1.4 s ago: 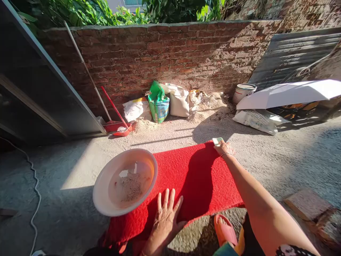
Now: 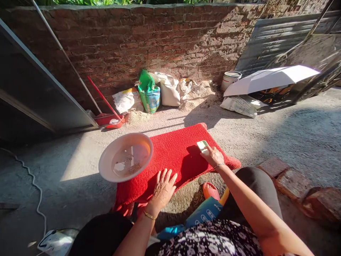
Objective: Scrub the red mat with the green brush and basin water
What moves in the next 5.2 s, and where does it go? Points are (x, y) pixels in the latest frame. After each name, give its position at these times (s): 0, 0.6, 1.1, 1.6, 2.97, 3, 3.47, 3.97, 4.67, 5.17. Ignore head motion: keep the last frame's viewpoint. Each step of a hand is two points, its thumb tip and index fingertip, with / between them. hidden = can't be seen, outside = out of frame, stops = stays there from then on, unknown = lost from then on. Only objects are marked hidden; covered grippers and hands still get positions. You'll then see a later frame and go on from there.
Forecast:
pale green scrub brush: (204, 147) (163, 180) (183, 169) (214, 155) (183, 171) (190, 168) (210, 172) (220, 171) (167, 160) (199, 149)
left hand: (173, 185)/(177, 175) (156, 175)/(158, 170) (139, 178)/(140, 171) (145, 178)/(147, 172) (160, 172)/(163, 168) (160, 173)/(163, 168) (162, 171)/(165, 166) (160, 173)/(164, 167) (151, 172)/(155, 167) (150, 173)/(154, 168)
right hand: (202, 154)/(205, 149) (163, 192)/(164, 182) (184, 178)/(187, 172) (211, 161)/(215, 157) (186, 180)/(187, 173) (191, 178)/(192, 171) (214, 179)/(209, 169) (228, 169)/(222, 171) (170, 168)/(171, 160) (198, 156)/(200, 151)

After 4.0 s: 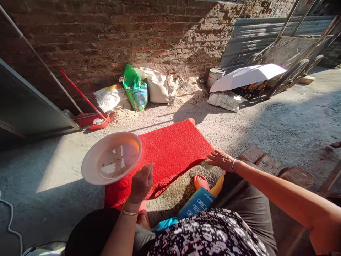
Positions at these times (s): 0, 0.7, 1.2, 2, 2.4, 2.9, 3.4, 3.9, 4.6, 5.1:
pale green scrub brush: (208, 163) (157, 157) (188, 143) (191, 136) (156, 149) (159, 141) (185, 131) (145, 137) (150, 133) (195, 121)
left hand: (149, 170)/(154, 164) (141, 171)/(145, 165) (139, 172)/(143, 166) (156, 178)/(162, 173) (157, 178)/(163, 173) (157, 182)/(164, 176) (161, 182)/(165, 177) (162, 180)/(165, 177) (152, 173)/(153, 163) (152, 172)/(153, 163)
right hand: (214, 160)/(209, 162) (160, 165)/(161, 157) (187, 150)/(189, 145) (189, 143)/(192, 138) (157, 155)/(159, 148) (158, 147)/(162, 142) (180, 134)/(183, 132) (146, 141)/(148, 138) (152, 138)/(154, 135) (192, 122)/(195, 122)

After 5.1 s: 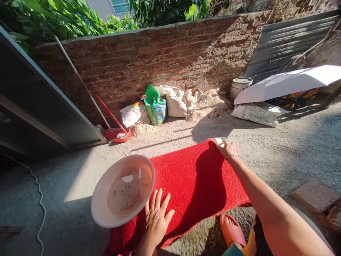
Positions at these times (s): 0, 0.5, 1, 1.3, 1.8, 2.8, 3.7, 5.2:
pale green scrub brush: (221, 142) (180, 167) (205, 163) (172, 176) (226, 164) (169, 209) (176, 218) (172, 186)
left hand: (167, 208)/(169, 194) (165, 205)/(167, 193) (169, 205)/(169, 192) (168, 205)/(168, 192) (171, 205)/(170, 192) (156, 205)/(159, 196) (159, 205)/(161, 195) (162, 220)/(166, 213)
right hand: (217, 145)/(221, 144) (181, 176)/(182, 169) (203, 170)/(205, 165) (172, 184)/(174, 177) (221, 171)/(225, 168) (171, 223)/(173, 209) (180, 234)/(180, 219) (171, 197)/(175, 188)

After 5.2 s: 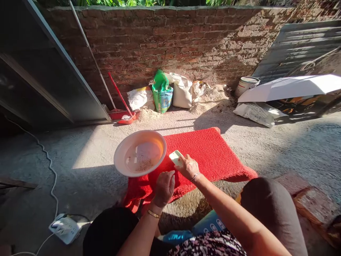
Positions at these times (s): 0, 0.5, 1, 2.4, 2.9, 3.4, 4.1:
pale green scrub brush: (177, 159) (238, 150) (178, 152) (216, 137) (185, 139) (193, 135) (220, 133)
left hand: (172, 176)/(175, 172) (171, 173)/(171, 165) (169, 173)/(169, 166) (171, 173)/(172, 166) stops
right hand: (177, 166)/(180, 161) (233, 153)/(237, 152) (180, 158)/(181, 153) (217, 140)/(220, 140) (186, 144)/(187, 141) (192, 140)/(194, 137) (215, 135)/(218, 135)

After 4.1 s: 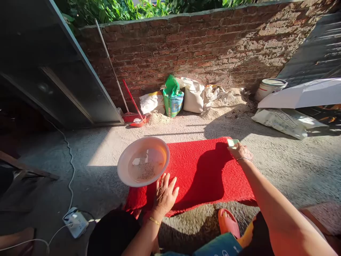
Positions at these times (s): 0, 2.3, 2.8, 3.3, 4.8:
pale green scrub brush: (233, 144) hidden hidden (189, 170) hidden
left hand: (175, 186)/(175, 178) (180, 196)/(178, 184) (177, 208)/(176, 193) (177, 212)/(177, 210) outside

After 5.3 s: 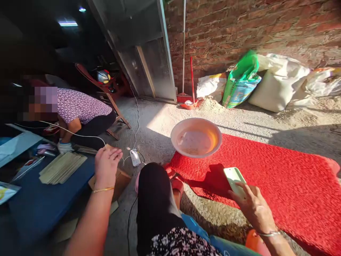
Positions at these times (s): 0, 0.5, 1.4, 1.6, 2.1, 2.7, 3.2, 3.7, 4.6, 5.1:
pale green scrub brush: hidden (233, 183) (218, 162) (274, 181) (225, 158) (234, 183) outside (275, 212) outside (231, 166)
left hand: (112, 149)/(109, 148) (146, 157)/(147, 157) (200, 176)/(202, 179) (201, 176)/(201, 180) (200, 178)/(203, 181) (148, 162)/(147, 159) (201, 186)/(209, 174) (200, 180)/(209, 170) stops

